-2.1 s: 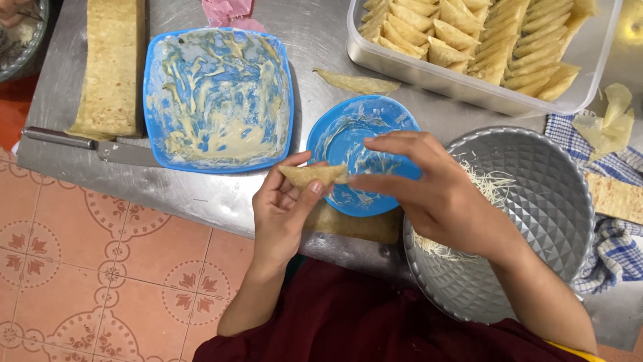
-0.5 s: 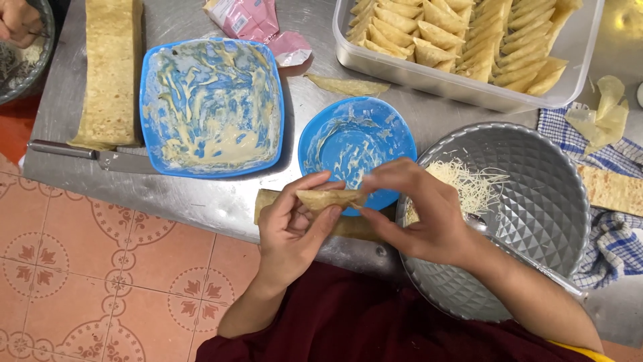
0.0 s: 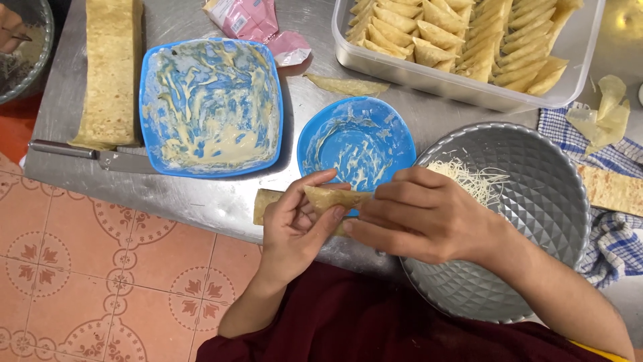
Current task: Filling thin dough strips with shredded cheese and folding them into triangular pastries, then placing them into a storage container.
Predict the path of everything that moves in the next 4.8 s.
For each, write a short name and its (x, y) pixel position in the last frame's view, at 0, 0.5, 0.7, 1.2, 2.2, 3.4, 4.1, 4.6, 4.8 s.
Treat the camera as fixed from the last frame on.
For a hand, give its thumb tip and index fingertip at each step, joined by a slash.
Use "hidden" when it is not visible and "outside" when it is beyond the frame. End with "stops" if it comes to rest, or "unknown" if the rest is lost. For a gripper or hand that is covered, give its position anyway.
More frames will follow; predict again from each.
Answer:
folded triangular pastry: (334, 198) (345, 195) (352, 193) (367, 202) (430, 54) (432, 63) stops
left hand: (341, 212)/(333, 175) (356, 210)/(349, 171) (357, 204)/(347, 167) (373, 214)/(366, 182) (426, 56)/(432, 50) (390, 176)/(385, 187) (374, 259)/(374, 232) (376, 258)/(376, 230) (383, 273)/(382, 239)
right hand: (361, 220)/(349, 221) (371, 199)/(370, 165) (391, 182)/(379, 154) (394, 210)/(394, 169) (597, 280)/(622, 279) (587, 282)/(616, 289) (477, 313)/(489, 311) (394, 261)/(398, 248) (392, 264)/(395, 255)

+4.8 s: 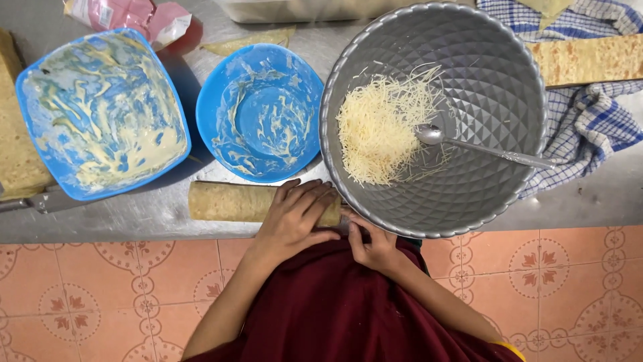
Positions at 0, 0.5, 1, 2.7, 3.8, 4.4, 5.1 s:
thin dough strip wrapper: (263, 202) (263, 202) (263, 201) (72, 262) (421, 186) (421, 183) (384, 224)
left hand: (343, 232)/(335, 197) (334, 223)/(339, 209) (331, 220)/(346, 218) outside (425, 175)/(427, 169) (434, 164)/(440, 147) (381, 228)/(399, 202)
right hand: (349, 221)/(346, 210) (348, 209)/(343, 205) (355, 202)/(349, 203) (322, 221)/(300, 217) (474, 163)/(532, 113) (436, 190)/(463, 134) (424, 206)/(420, 195)

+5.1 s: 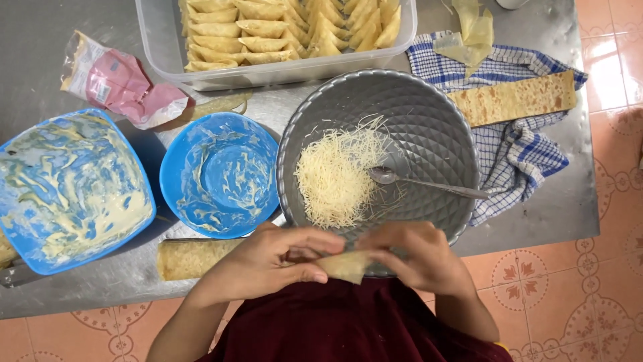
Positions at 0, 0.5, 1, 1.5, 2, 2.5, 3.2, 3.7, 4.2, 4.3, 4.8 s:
thin dough strip wrapper: (345, 265) (326, 242) (299, 180) (309, 181) (356, 164) (346, 165) (375, 189) (385, 195) (390, 200) (390, 200) (412, 191)
metal spoon: (430, 184) (418, 184) (392, 152) (404, 175) (392, 170) (438, 182) (441, 193) stops
spoonful of shredded cheese: hidden hidden hidden (362, 168) (366, 171) (350, 173) (369, 196) (387, 190) (390, 196) (391, 196) (411, 191)
left hand: (327, 280)/(342, 253) (335, 276)/(336, 252) (319, 208)/(299, 184) (317, 203)/(305, 184) (366, 192)/(351, 164) (351, 194)/(335, 172) (356, 229)/(348, 200) (367, 210)/(377, 214) (382, 186)/(385, 176) (382, 182)/(388, 174) (404, 212)/(414, 173)
right hand: (367, 252)/(362, 243) (426, 189)/(416, 171) (383, 153)/(379, 150) (409, 180)/(403, 165) (434, 177)/(418, 188) (455, 187)/(459, 192) (390, 212)/(386, 198) (394, 221)/(391, 193) (403, 224)/(407, 201) (401, 224)/(406, 199) (408, 216)/(414, 194)

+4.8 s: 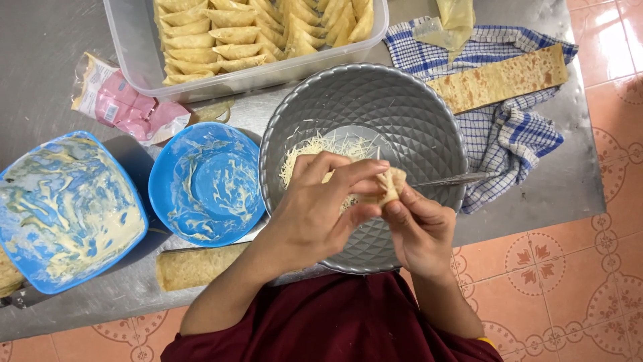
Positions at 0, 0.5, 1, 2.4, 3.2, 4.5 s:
thin dough strip wrapper: (388, 185) (371, 181) (353, 180) (361, 219) (341, 207) (120, 185)
spoonful of shredded cheese: (387, 185) (381, 170) hidden hidden hidden hidden
left hand: (376, 207)/(383, 167) (341, 217)/(339, 194) (354, 212)/(362, 218) (346, 243)/(354, 245) (316, 207)/(317, 190) (138, 186)/(115, 188)
right hand: (391, 210)/(394, 187) (386, 192)/(387, 173) (371, 199)/(385, 160) (391, 210)/(402, 165) (349, 225)/(382, 179) (222, 192)/(208, 166)

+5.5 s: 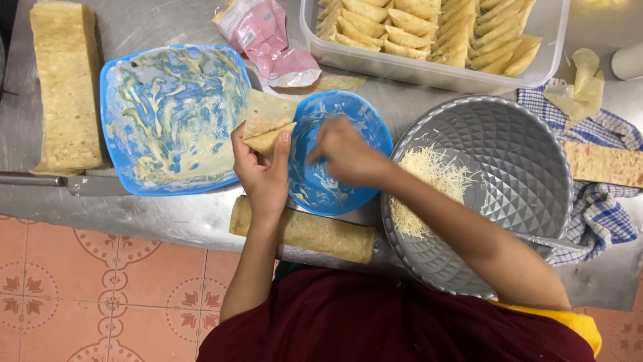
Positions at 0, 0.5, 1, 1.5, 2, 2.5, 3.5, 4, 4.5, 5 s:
thin dough strip wrapper: (268, 124) (279, 126) (277, 128) (336, 184) (340, 208) (289, 161) (286, 162) (299, 165) (332, 211) (333, 213)
left hand: (284, 133)/(260, 122) (297, 135)/(275, 125) (293, 141)/(273, 124) (350, 207)/(343, 167) (347, 225)/(339, 177) (303, 173)/(284, 147) (298, 171)/(279, 147) (312, 177)/(295, 152) (337, 232)/(331, 188) (336, 238)/(338, 195)
right hand: (335, 157)/(313, 165) (322, 153)/(335, 152) (345, 158)/(326, 178) (356, 169)/(328, 167) (373, 140)/(352, 131) (332, 168)/(355, 163) (340, 167)/(350, 160) (366, 152)/(354, 170) (407, 174)/(361, 188) (373, 247)/(357, 230)

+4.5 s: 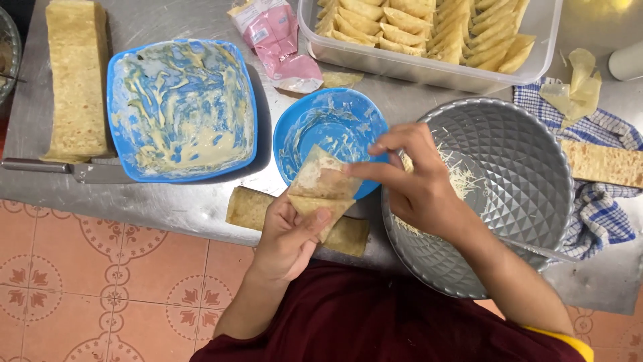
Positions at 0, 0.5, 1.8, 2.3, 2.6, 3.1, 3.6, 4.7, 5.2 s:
thin dough strip wrapper: (321, 193) (323, 194) (354, 201) (388, 214) (397, 225) (398, 210) (391, 212) (418, 21) (398, 41)
left hand: (327, 214)/(323, 174) (324, 216)/(328, 179) (347, 214)/(360, 195) (397, 227)/(399, 217) (404, 234)/(413, 243) (405, 218)/(400, 208) (411, 220)/(404, 194) (423, 30)/(417, 27) (398, 42)/(402, 46)
right hand: (393, 155)/(348, 169) (363, 231)/(346, 212) (372, 222)/(421, 165) (426, 221)/(446, 183) (423, 240)/(430, 178) (418, 229)/(433, 205) (423, 231)/(452, 206) (494, 215)/(523, 198) (505, 213)/(529, 195)

